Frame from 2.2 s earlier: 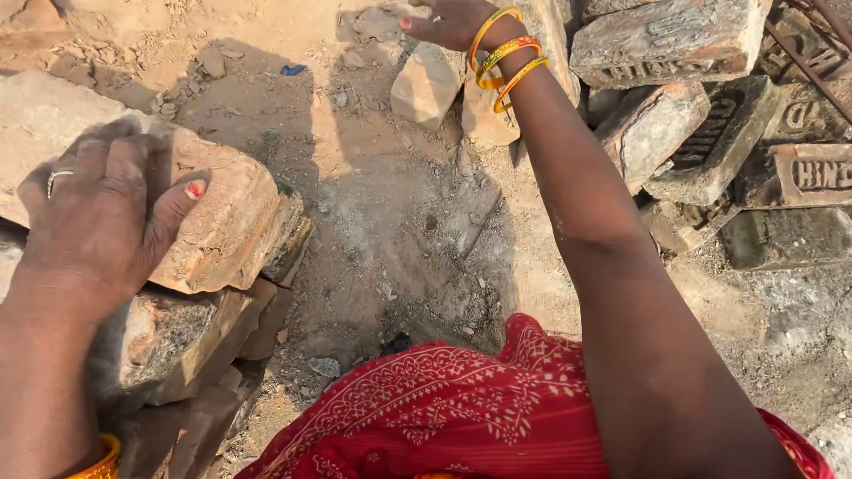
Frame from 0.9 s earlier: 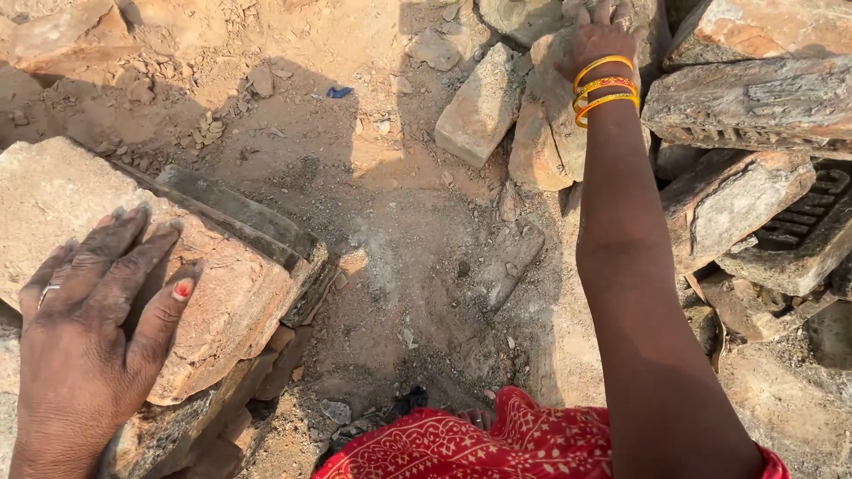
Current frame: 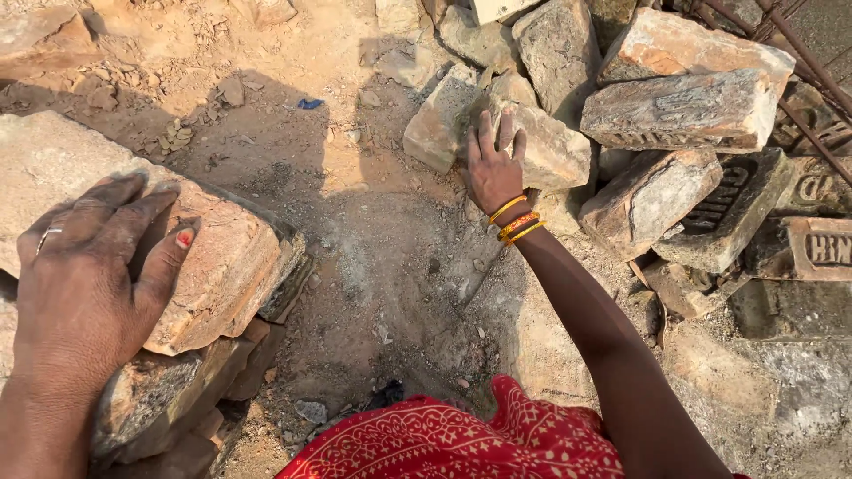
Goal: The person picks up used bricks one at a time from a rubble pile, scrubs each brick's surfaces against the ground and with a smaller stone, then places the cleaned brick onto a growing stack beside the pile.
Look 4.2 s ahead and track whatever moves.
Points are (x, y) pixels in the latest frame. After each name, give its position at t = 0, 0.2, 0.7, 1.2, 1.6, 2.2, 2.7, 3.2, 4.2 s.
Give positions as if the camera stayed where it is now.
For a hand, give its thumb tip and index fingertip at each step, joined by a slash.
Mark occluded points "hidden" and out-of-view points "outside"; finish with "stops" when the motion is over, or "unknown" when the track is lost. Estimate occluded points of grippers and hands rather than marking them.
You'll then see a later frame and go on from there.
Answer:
pale grey stamped brick: (532, 144) (504, 197) (475, 223) (476, 232) (482, 262) (483, 260) (483, 306) (485, 317) (488, 345)
left hand: (183, 240)/(161, 199) (178, 237)/(154, 193) (180, 239)/(156, 195) (182, 246)/(159, 199) (170, 236)/(144, 199) (177, 234)/(151, 191) (181, 228)/(142, 184) (453, 342)/(456, 299) (461, 325)/(441, 298)
right hand: (461, 170)/(475, 126) (437, 212)/(444, 175) (468, 209)/(477, 182) (460, 235)/(482, 199) (463, 305)/(487, 262) (464, 222)/(481, 213) (468, 341)/(493, 301) (499, 266)/(511, 253) (534, 342)/(539, 327)

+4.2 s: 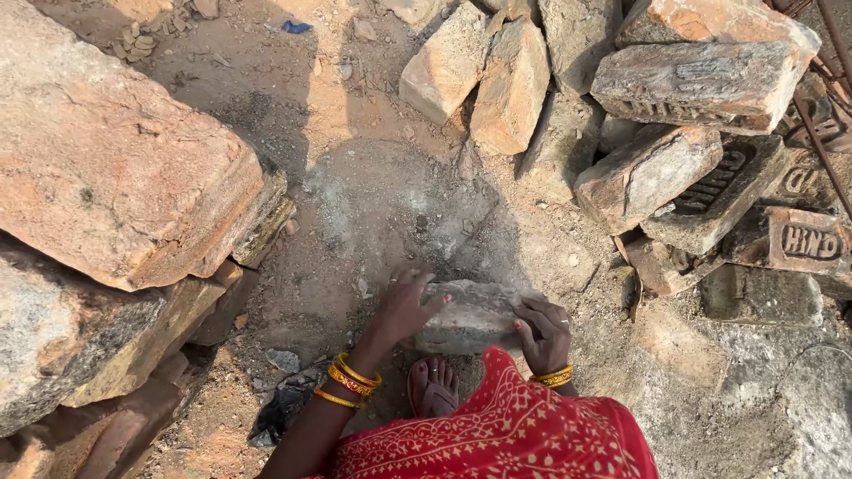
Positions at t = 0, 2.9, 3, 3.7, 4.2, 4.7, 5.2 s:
pale grey stamped brick: (473, 317) outside outside outside outside outside outside
right hand: (514, 320)/(520, 306) outside outside outside outside outside outside

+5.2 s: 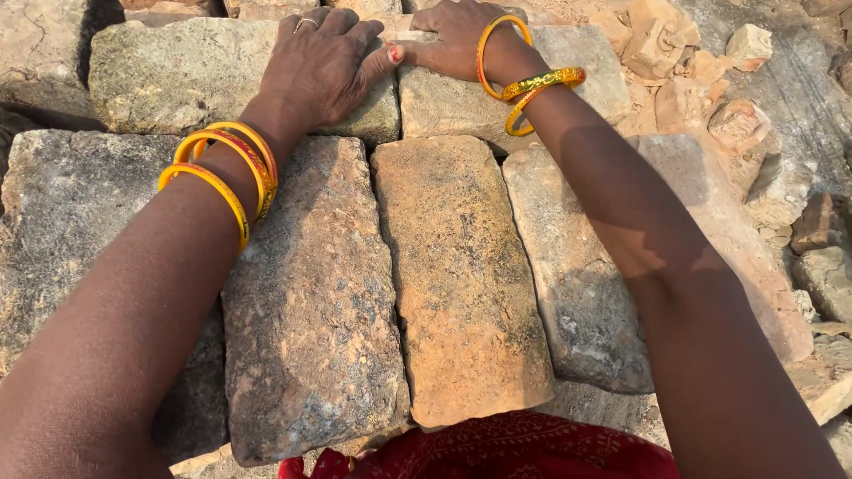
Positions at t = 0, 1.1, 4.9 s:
pale grey stamped brick: (509, 85) (466, 102) hidden
left hand: (393, 54)/(376, 23) (375, 102)/(355, 45) unknown
right hand: (389, 62)/(417, 27) (683, 124)/(661, 76) (635, 370)/(675, 367)

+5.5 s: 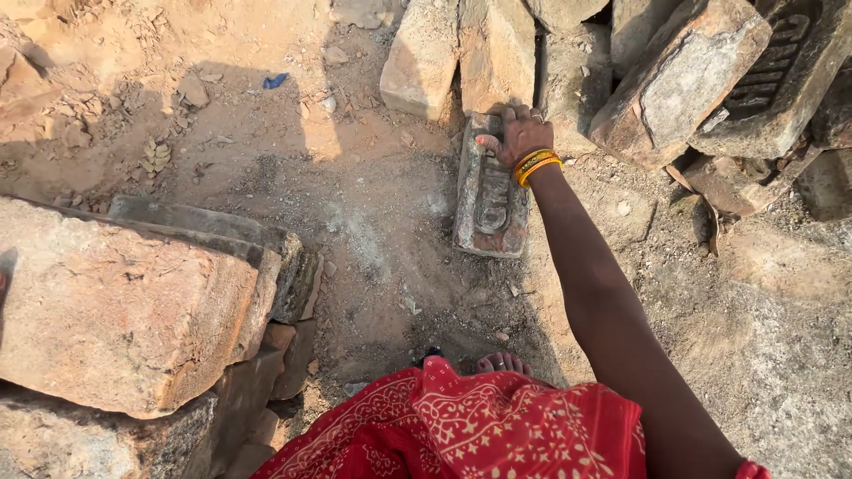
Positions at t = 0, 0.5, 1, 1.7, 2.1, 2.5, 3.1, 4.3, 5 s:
weathered grey-orange HIND brick: (494, 186) (492, 194) (483, 194) (489, 193) (489, 194) (489, 208) (459, 233) (382, 170) (395, 177)
right hand: (482, 141)/(507, 104) (469, 151)/(508, 110) (469, 144)/(505, 114) (474, 149)/(501, 118) (473, 149)/(510, 117) (480, 174)/(525, 137) (418, 262)/(426, 253) (448, 249)/(439, 220) (360, 182)/(349, 151)

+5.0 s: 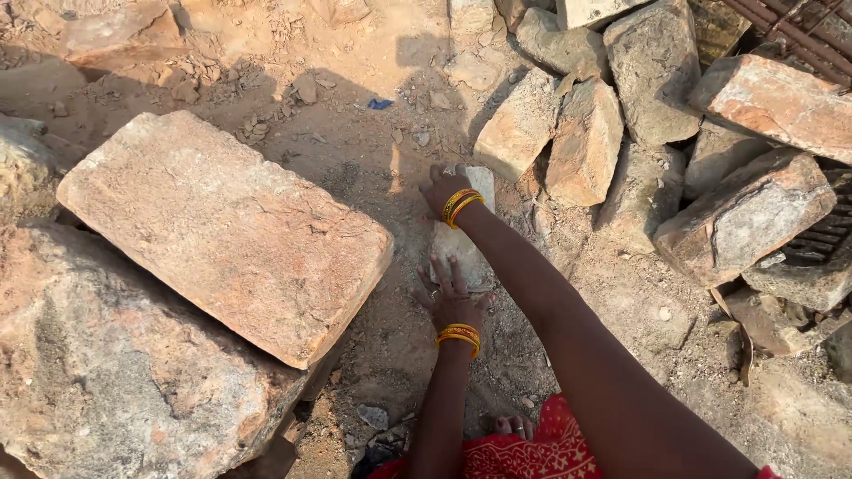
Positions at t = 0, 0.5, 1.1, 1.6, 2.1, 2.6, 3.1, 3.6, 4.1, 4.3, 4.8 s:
weathered grey-orange HIND brick: (463, 229) (465, 235) (463, 231) (468, 250) (454, 264) (512, 250) (531, 259) (541, 248) (542, 255) (533, 267) (502, 276)
left hand: (491, 297)/(450, 255) (497, 298)/(454, 261) (490, 299)/(456, 263) (453, 274)/(412, 249) (410, 254)/(423, 237) (499, 249)/(483, 222) (507, 288)/(478, 254) (518, 296)/(486, 243) (519, 302)/(480, 254) (511, 316)/(473, 269) (510, 312)/(469, 240)
right hand: (425, 221)/(422, 188) (428, 215)/(435, 170) (424, 197)/(439, 159) (430, 242)/(440, 194) (450, 296)/(457, 267) (484, 278)/(496, 240) (543, 249)/(553, 220) (543, 292)/(519, 225) (547, 294)/(521, 227) (541, 304)/(515, 242) (524, 323)/(515, 247)

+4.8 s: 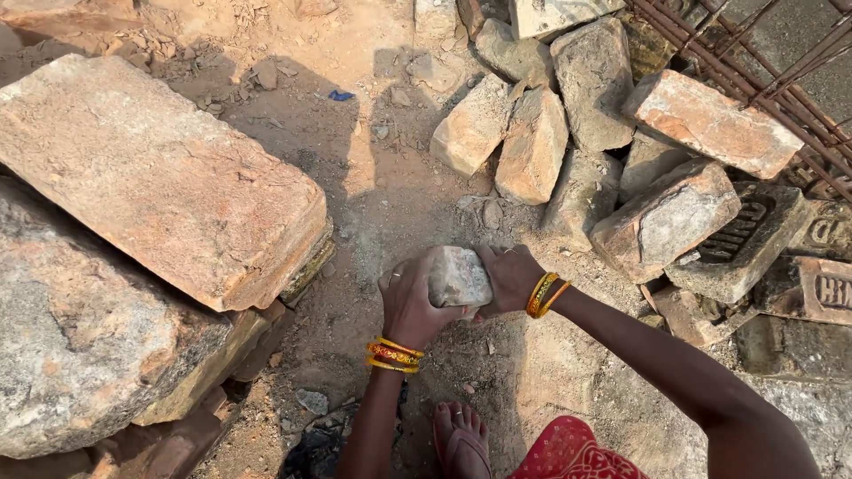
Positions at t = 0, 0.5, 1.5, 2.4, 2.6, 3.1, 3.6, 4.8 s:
weathered grey-orange HIND brick: (462, 279) (476, 272) (416, 215) (410, 225) (410, 229) (417, 230) (412, 233) (401, 235)
left hand: (467, 313)/(429, 243) (489, 305)/(482, 241) (439, 284)/(421, 245) (443, 289)/(402, 247) (446, 284)/(403, 237) (457, 289)/(418, 228) (454, 290)/(416, 225) (385, 234)/(360, 212)
right hand: (483, 326)/(477, 253) (480, 239)/(480, 202) (441, 277)/(441, 222) (400, 249)/(394, 213) (399, 241)/(397, 207) (383, 212)/(389, 177) (376, 214)/(391, 172) (388, 243)/(391, 197)

